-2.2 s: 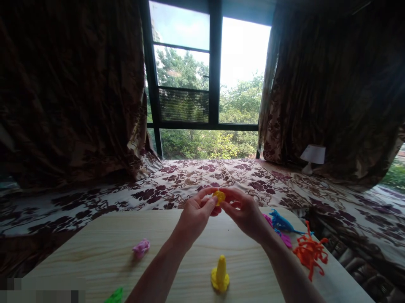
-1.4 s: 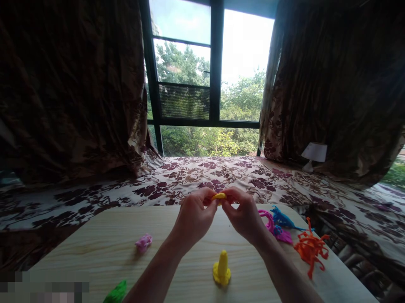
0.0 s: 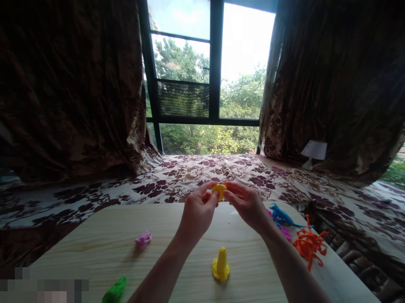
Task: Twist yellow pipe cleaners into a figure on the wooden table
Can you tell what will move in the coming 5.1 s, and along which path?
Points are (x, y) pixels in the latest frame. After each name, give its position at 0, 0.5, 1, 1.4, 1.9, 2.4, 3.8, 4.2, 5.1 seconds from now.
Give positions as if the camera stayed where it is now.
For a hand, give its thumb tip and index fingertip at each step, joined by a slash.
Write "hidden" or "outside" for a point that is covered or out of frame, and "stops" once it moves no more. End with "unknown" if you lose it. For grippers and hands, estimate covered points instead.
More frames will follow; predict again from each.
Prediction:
left hand: (220, 193)/(219, 185) (221, 195)/(223, 187) (217, 194)/(220, 195) (218, 196)/(221, 190) (214, 200)/(219, 204) (216, 198)/(219, 192) (215, 200)/(217, 202) (215, 194)/(216, 190) (219, 197)/(222, 190)
right hand: (225, 193)/(221, 186) (224, 197)/(220, 194) (222, 195)/(219, 197) (224, 194)/(221, 186) (222, 198)/(218, 197) (222, 197)/(219, 190) (223, 199)/(218, 198) (222, 195)/(219, 187) (223, 196)/(218, 194)

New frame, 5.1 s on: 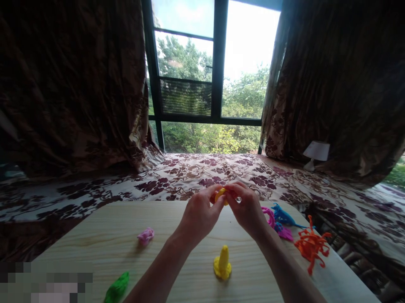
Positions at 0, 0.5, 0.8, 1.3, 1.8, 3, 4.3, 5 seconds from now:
left hand: (223, 195)/(226, 188) (221, 197)/(225, 200) (219, 193)/(222, 192) (219, 196)/(222, 196) (218, 191)/(217, 183) (220, 197)/(225, 194) (218, 199)/(221, 205) (219, 194)/(222, 190)

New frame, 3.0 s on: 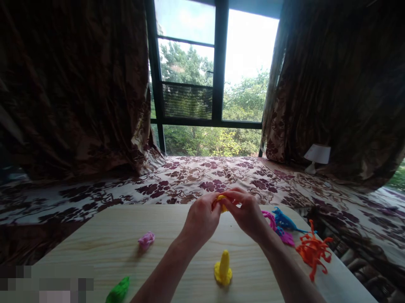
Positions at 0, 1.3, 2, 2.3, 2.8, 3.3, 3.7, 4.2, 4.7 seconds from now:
left hand: (220, 201)/(226, 198) (218, 203)/(222, 209) (220, 198)/(223, 194) (219, 200)/(224, 199) (219, 201)/(221, 205) (221, 201)/(225, 197) (218, 200)/(223, 201) (219, 198)/(223, 196) (218, 197)/(222, 197)

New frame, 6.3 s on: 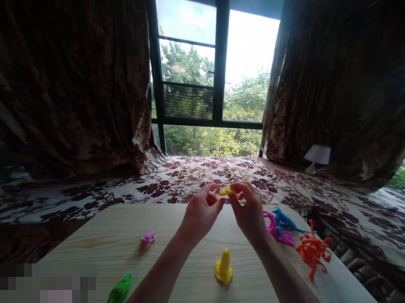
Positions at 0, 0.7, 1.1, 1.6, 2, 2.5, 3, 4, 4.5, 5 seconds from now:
yellow pipe cleaner disc: (227, 192) (225, 193) (228, 197) (225, 197) (223, 202) (222, 198) (230, 188) (227, 195) (225, 194) (225, 203)
left hand: (224, 198)/(222, 185) (220, 191)/(221, 183) (227, 199)/(231, 196) (222, 196)/(228, 193) (222, 196)/(224, 200) (217, 191)/(220, 191) (219, 189)/(221, 188) (221, 198)/(222, 206) (224, 195)/(226, 185) (220, 198)/(220, 206)
right hand: (232, 194)/(229, 190) (234, 188)/(225, 193) (233, 190)/(225, 194) (234, 190)/(225, 194) (229, 196)/(223, 197) (232, 191)/(223, 191) (234, 188)/(228, 186) (229, 194)/(225, 196) (232, 191)/(228, 189) (228, 197)/(224, 200)

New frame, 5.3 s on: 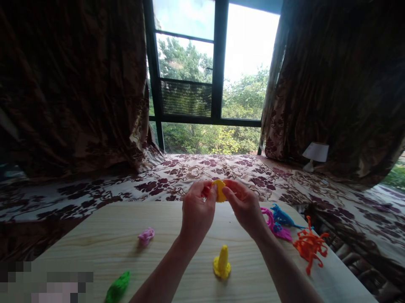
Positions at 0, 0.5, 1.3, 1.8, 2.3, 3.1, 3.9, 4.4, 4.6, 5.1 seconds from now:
yellow pipe cleaner disc: (219, 190) (224, 197) (227, 196) (225, 194) (222, 199) (223, 196) stops
left hand: (216, 189)/(216, 187) (220, 193)/(224, 194) (221, 195)/(223, 193) (220, 194)/(221, 189) (219, 195)/(223, 193) (220, 193)/(223, 187) (219, 192)/(221, 188) (218, 197)/(221, 197) (219, 197)/(221, 199) (218, 192)/(220, 185)
right hand: (226, 189)/(222, 183) (228, 190)/(224, 193) (229, 192)/(224, 188) (227, 191)/(225, 184) (226, 195)/(223, 193) (227, 191)/(225, 188) (228, 191)/(224, 186) (227, 195)/(222, 194) (226, 194)/(221, 195) (229, 191)/(224, 189)

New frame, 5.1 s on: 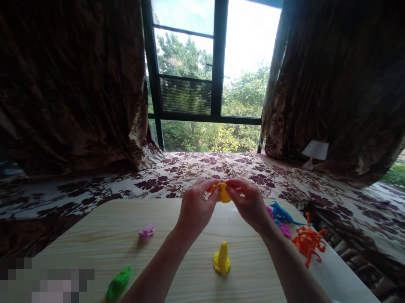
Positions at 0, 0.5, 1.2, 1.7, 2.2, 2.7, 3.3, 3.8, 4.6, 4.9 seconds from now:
left hand: (218, 189)/(220, 182) (218, 193)/(217, 198) (220, 190)/(225, 188) (222, 192)/(225, 194) (218, 188)/(220, 186) (219, 192)/(223, 192) (218, 189)/(217, 194) (216, 187)/(219, 188) (219, 189)/(221, 182) (219, 191)/(224, 191)

